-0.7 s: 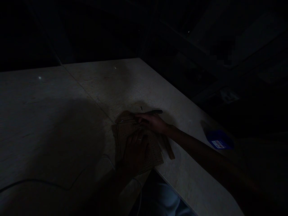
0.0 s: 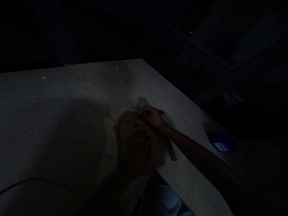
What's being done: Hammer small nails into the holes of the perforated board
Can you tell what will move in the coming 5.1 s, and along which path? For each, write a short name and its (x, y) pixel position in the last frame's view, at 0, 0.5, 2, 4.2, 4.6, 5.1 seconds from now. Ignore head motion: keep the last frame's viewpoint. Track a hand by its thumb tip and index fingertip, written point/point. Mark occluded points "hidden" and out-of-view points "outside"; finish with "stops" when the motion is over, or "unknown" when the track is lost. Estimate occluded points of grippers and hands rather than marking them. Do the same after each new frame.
perforated cardboard sheet: (141, 147) (141, 147) (141, 147) (151, 164) (200, 179) (212, 178)
stack of cardboard pieces: (138, 141) (138, 141) (138, 141) (149, 157) (199, 172) (215, 176)
small nail: hidden (131, 121) (145, 102) hidden hidden hidden
left hand: (149, 145)/(151, 138) (149, 145)/(150, 139) (149, 145)/(150, 138) (136, 140)/(125, 130) (186, 149)/(174, 136) (200, 160)/(192, 147)
right hand: (141, 112)/(139, 110) (137, 126)/(127, 124) (144, 111)/(145, 107) (169, 159)/(167, 144) (223, 179)/(211, 160) (233, 185)/(228, 178)

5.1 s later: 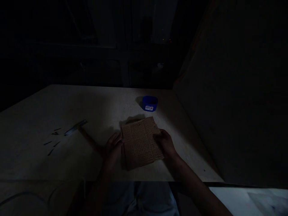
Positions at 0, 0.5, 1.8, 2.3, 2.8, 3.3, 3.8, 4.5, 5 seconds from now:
perforated cardboard sheet: (141, 143) (142, 143) (141, 148) (153, 139) (155, 145) (146, 146) (145, 150) (145, 149) (146, 154)
left hand: (121, 139)/(118, 133) (129, 146)/(126, 136) (120, 141)/(124, 139) (127, 140)/(126, 136) (134, 145)/(132, 141) (126, 129)/(127, 127) (135, 123)/(136, 119) (139, 150)/(138, 138) (147, 154)/(146, 142)
right hand: (154, 135)/(155, 131) (159, 136)/(158, 131) (155, 160)/(158, 160) unknown

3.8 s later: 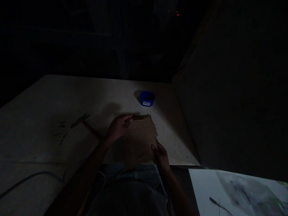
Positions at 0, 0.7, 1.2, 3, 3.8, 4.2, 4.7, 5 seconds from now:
perforated cardboard sheet: (140, 142) (141, 140) (142, 143) (138, 145) (138, 148) (134, 159) (139, 158) (135, 147)
left hand: (132, 120)/(133, 117) (136, 141)/(135, 131) (142, 144)/(143, 134) (136, 139)/(136, 133) (130, 139)/(123, 131) (122, 148)/(117, 141) (125, 144)/(122, 140) (123, 134)/(119, 130)
right hand: (153, 145)/(151, 142) (154, 147)/(152, 146) (156, 150)/(154, 147) unknown

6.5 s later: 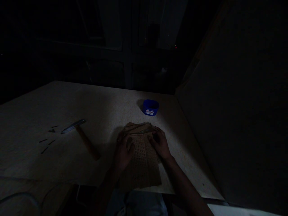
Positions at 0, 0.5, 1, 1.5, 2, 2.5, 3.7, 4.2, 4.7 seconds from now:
wooden-handled hammer: (83, 137) (83, 137) (83, 137) (83, 137) (83, 137) (83, 137) (79, 137) (99, 136) (163, 161)
small nail: (45, 150) (45, 150) (45, 150) (45, 150) (42, 156) (44, 151) (61, 150) (64, 150) (97, 153)
left hand: (132, 142)/(130, 133) (143, 147)/(142, 137) (137, 145)/(135, 134) (76, 148)/(72, 142) (46, 156)/(43, 155) (40, 153)/(46, 150) (61, 150)/(67, 149) (62, 151)/(67, 150) (90, 152)/(95, 150)
right hand: (150, 137)/(151, 133) (147, 140)/(145, 138) (151, 141)/(149, 137) (151, 141)/(149, 137) (150, 141)/(150, 138) (152, 141)/(152, 138) (79, 139)/(78, 133) (82, 133)/(90, 132) (155, 144)/(156, 151)

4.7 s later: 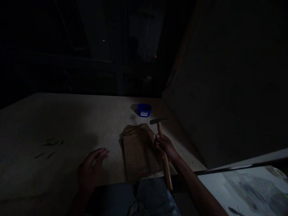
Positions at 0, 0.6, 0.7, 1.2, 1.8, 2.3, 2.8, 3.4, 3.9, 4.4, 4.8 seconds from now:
wooden-handled hammer: (163, 147) (155, 143) (155, 143) (157, 144) (157, 144) (156, 144) (156, 144) (160, 140) (170, 145) (163, 148) (164, 147)
small nail: (108, 152) (147, 130) (147, 130) (146, 130) (149, 132) (150, 131) (150, 131) (148, 132) stops
left hand: (103, 151)/(104, 151) (145, 131)/(145, 132) (144, 131)/(145, 132) (145, 129)/(144, 130) (146, 133)/(147, 131) (146, 132)/(149, 132) (147, 133)/(149, 132) (147, 134)/(148, 130) (148, 134)/(149, 133) unknown
right hand: (156, 135)/(156, 142) (151, 133)/(148, 131) (151, 133)/(148, 131) (153, 132)/(151, 131) (153, 133)/(150, 132) (152, 133)/(151, 132) (152, 133)/(151, 133) (156, 131)/(153, 133) (164, 137)/(161, 141) (156, 139)/(154, 143) (157, 139)/(155, 142)

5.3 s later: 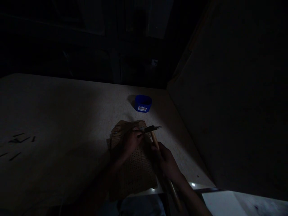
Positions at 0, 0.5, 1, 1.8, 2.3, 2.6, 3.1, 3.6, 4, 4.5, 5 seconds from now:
wooden-handled hammer: (161, 158) (164, 156) (165, 150) (162, 142) (162, 141) (162, 143) (162, 143) (160, 141) stops
small nail: (15, 157) (15, 157) (15, 157) (15, 157) (11, 160) (47, 147) (102, 126) (142, 132) stops
left hand: (142, 135)/(144, 137) (142, 134)/(144, 138) (142, 134)/(144, 136) (91, 127)/(94, 121) (1, 166)/(9, 163) unknown
right hand: (153, 146)/(151, 150) (154, 144)/(152, 149) (156, 137)/(154, 141) (157, 131)/(155, 131) (158, 132)/(157, 131) (157, 132)/(158, 133) (156, 131)/(154, 130) (155, 131)/(152, 129) (153, 131)/(151, 128) stops

